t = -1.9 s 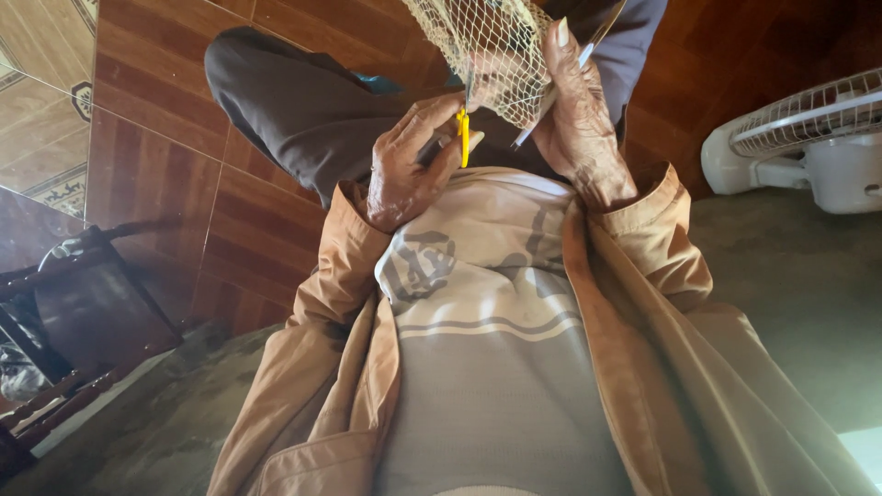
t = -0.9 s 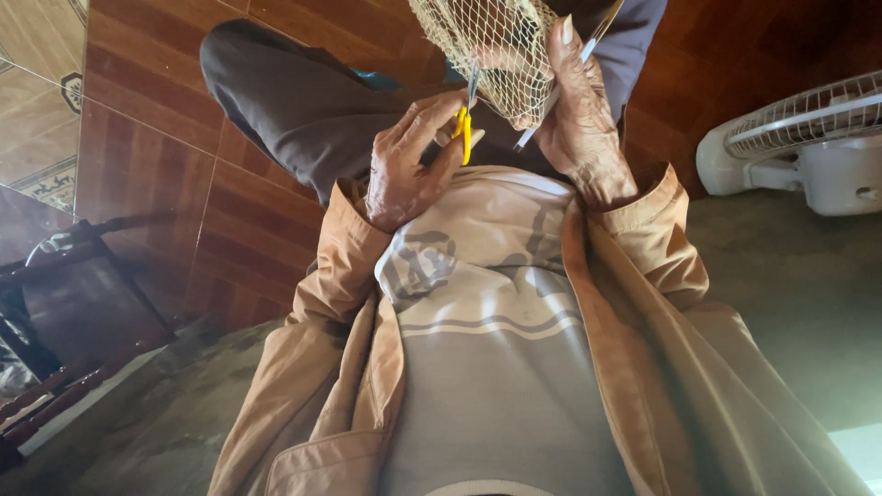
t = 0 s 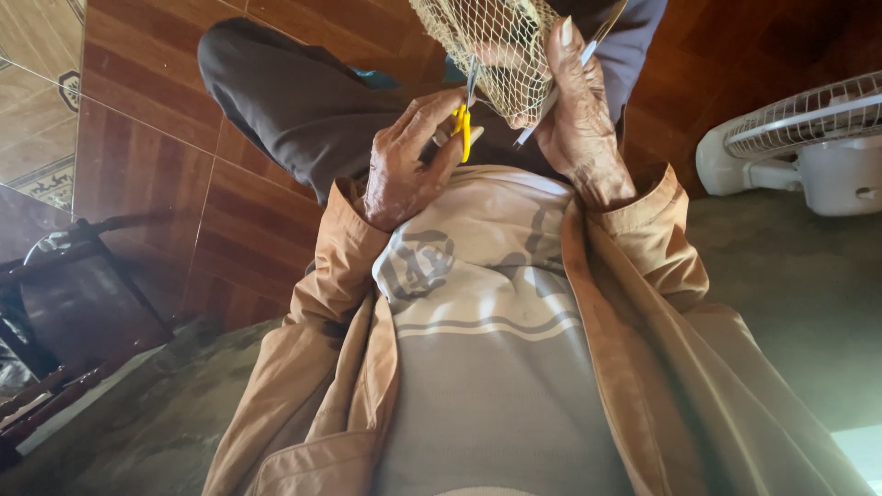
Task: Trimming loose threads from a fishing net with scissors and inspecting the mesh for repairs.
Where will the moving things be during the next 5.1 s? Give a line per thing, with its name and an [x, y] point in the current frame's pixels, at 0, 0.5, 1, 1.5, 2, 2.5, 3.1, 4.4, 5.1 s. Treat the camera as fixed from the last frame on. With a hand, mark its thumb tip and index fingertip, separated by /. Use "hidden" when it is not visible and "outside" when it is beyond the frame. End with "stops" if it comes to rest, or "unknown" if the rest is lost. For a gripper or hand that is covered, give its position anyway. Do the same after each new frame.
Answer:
left hand: [473, 133]/[465, 97] [473, 133]/[465, 95] [474, 131]/[464, 94] [471, 126]/[463, 87] [465, 120]/[461, 85] [459, 110]/[461, 79] [457, 130]/[461, 95] [467, 125]/[465, 90] [468, 124]/[467, 91]
right hand: [557, 34]/[531, 17] [554, 35]/[532, 24] [556, 35]/[525, 13] [555, 31]/[519, 13] [555, 33]/[512, 13] [552, 38]/[520, 24] [562, 29]/[523, 9] stops

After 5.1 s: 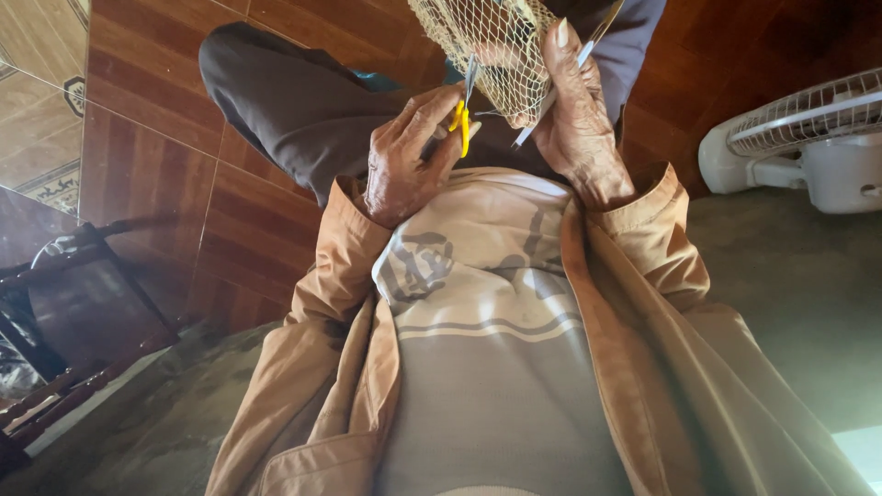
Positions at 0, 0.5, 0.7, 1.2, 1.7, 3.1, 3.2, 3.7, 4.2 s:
yellow-handled scissors: [464, 109] [463, 106] [462, 105] [463, 105] [463, 101] [455, 85] stops
left hand: [465, 124]/[464, 92] [464, 123]/[460, 88] [464, 120]/[459, 85] [462, 122]/[458, 86] [463, 112]/[462, 77] [459, 94]/[452, 60] stops

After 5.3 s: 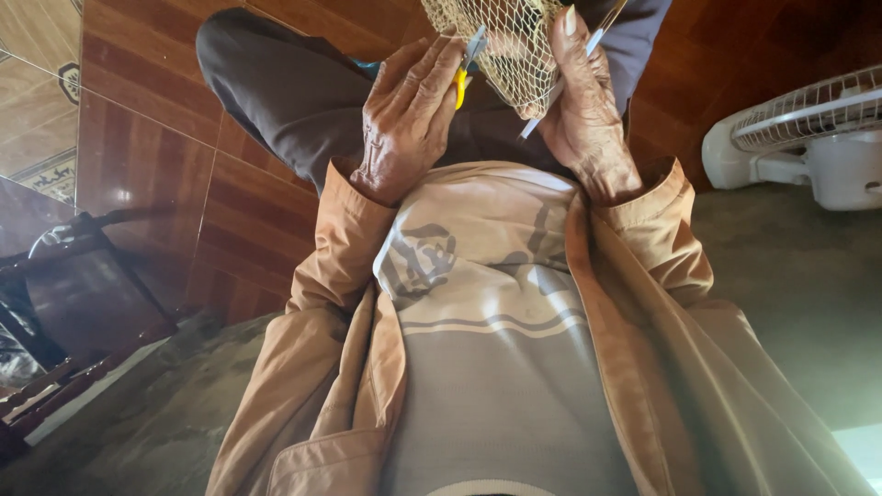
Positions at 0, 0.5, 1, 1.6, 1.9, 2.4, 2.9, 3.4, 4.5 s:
beige fishing net: [503, 40] [503, 37] [503, 36] [494, 20] [501, 21] [497, 11] [489, 14] stops
yellow-handled scissors: [463, 73] [462, 70] [459, 72] [480, 78] [477, 78] [476, 87] [488, 124] [490, 111] [491, 94]
thin white netting needle: [577, 63] [578, 63] [579, 63] [576, 49] [592, 46] [590, 60] [592, 56] [592, 53] [588, 48]
left hand: [456, 76]/[458, 47] [453, 73]/[456, 43] [454, 74]/[454, 46] [473, 82]/[476, 52] [471, 82]/[473, 52] [475, 94]/[475, 64] [490, 157]/[501, 106] [469, 134]/[485, 114] [461, 124]/[489, 78]
right hand: [562, 22]/outside [559, 25]/[526, 6] [560, 23]/outside outside/[567, 23] [571, 2]/outside [500, 61]/[519, 20] [535, 42]/[536, 36] [543, 37]/[544, 32] [536, 34]/[537, 28]

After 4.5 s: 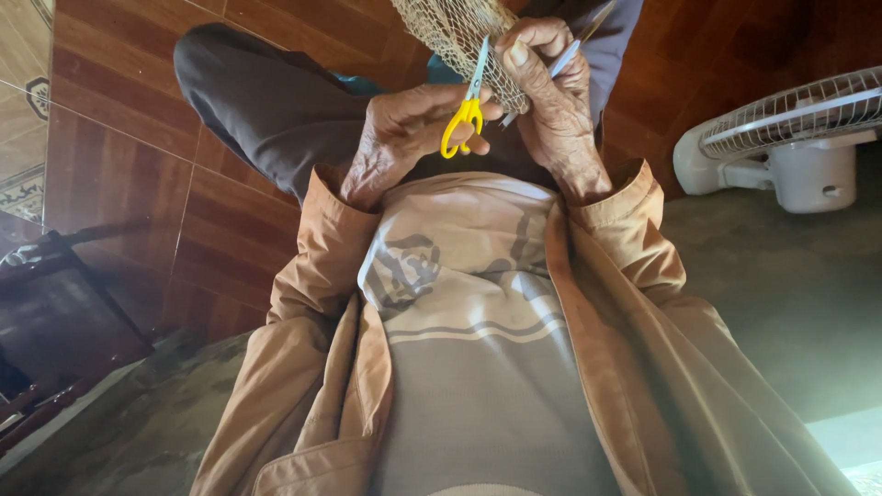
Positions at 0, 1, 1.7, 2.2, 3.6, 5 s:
beige fishing net: [460, 33] outside outside outside outside outside
yellow-handled scissors: [470, 107] [422, 80] [450, 90] [447, 106] [432, 111] [432, 111]
thin white netting needle: [561, 63] [581, 33] outside outside outside outside
left hand: [442, 136]/[468, 92] [417, 94]/[428, 66] [458, 104]/[467, 90] [452, 115]/[459, 95] [305, 28]/[303, 4] [334, 51]/[344, 33]
right hand: [511, 50]/[513, 45] outside outside outside outside outside

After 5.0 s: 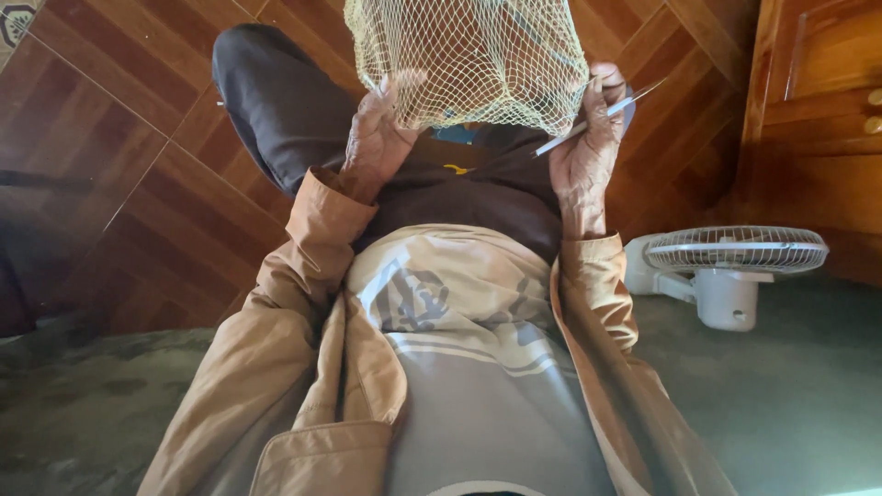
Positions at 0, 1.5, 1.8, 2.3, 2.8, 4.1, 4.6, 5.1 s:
beige fishing net: [469, 58] [460, 65] [457, 32] [456, 16] [508, 27] [475, 51] [458, 34] [457, 16]
thin white netting needle: [599, 117] [585, 112] [556, 129] [538, 121] [601, 123] stops
left hand: [393, 92]/[406, 82] [455, 91]/[476, 87] [515, 83]/[532, 76] [523, 72]/[520, 98] [402, 25]/[411, 0] [329, 67]/[342, 51] [315, 69]/[330, 47] [315, 69]/[329, 55]
right hand: [593, 82]/[595, 75] [572, 81]/[567, 72] [552, 90]/[522, 105] [540, 75]/[525, 86] [626, 87]/[610, 69] [620, 88]/[624, 62] [618, 82]/[607, 75] [619, 75]/[604, 72]

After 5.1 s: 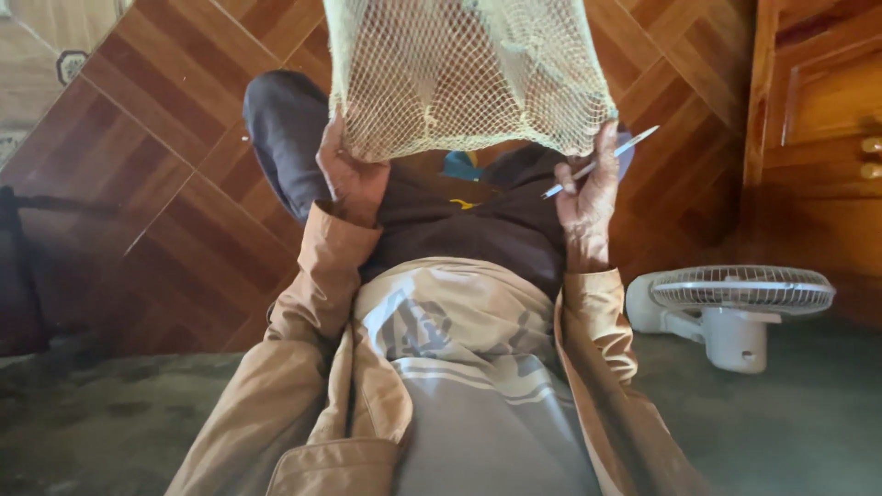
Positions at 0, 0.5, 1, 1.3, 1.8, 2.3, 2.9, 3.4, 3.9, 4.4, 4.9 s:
beige fishing net: [466, 72] [469, 86] [470, 89] [466, 81] [474, 64] [413, 79] [452, 72] [534, 79] [521, 78] [494, 76] [453, 105]
thin white netting needle: [601, 161] [603, 160] [599, 159] [592, 150] [594, 142] [537, 161] [534, 158] [578, 171] [579, 171] [584, 166] [571, 162]
left hand: [338, 114]/[350, 102] [344, 115]/[357, 98] [351, 118]/[361, 104] [360, 120]/[371, 107] [386, 126]/[400, 105] [435, 120]/[438, 98] [454, 121]/[458, 107] [449, 94]/[470, 99] [458, 72]/[480, 75] [421, 73]/[431, 67] [361, 135]/[374, 118]
right hand: [613, 124]/[599, 121] [608, 124]/[604, 131] [607, 123]/[598, 122] [599, 113]/[591, 119] [605, 103]/[595, 102] [530, 122]/[494, 140] [537, 128]/[522, 129] [595, 135]/[579, 135] [589, 138]/[572, 132] [584, 139]/[587, 150] [562, 133]/[562, 137]

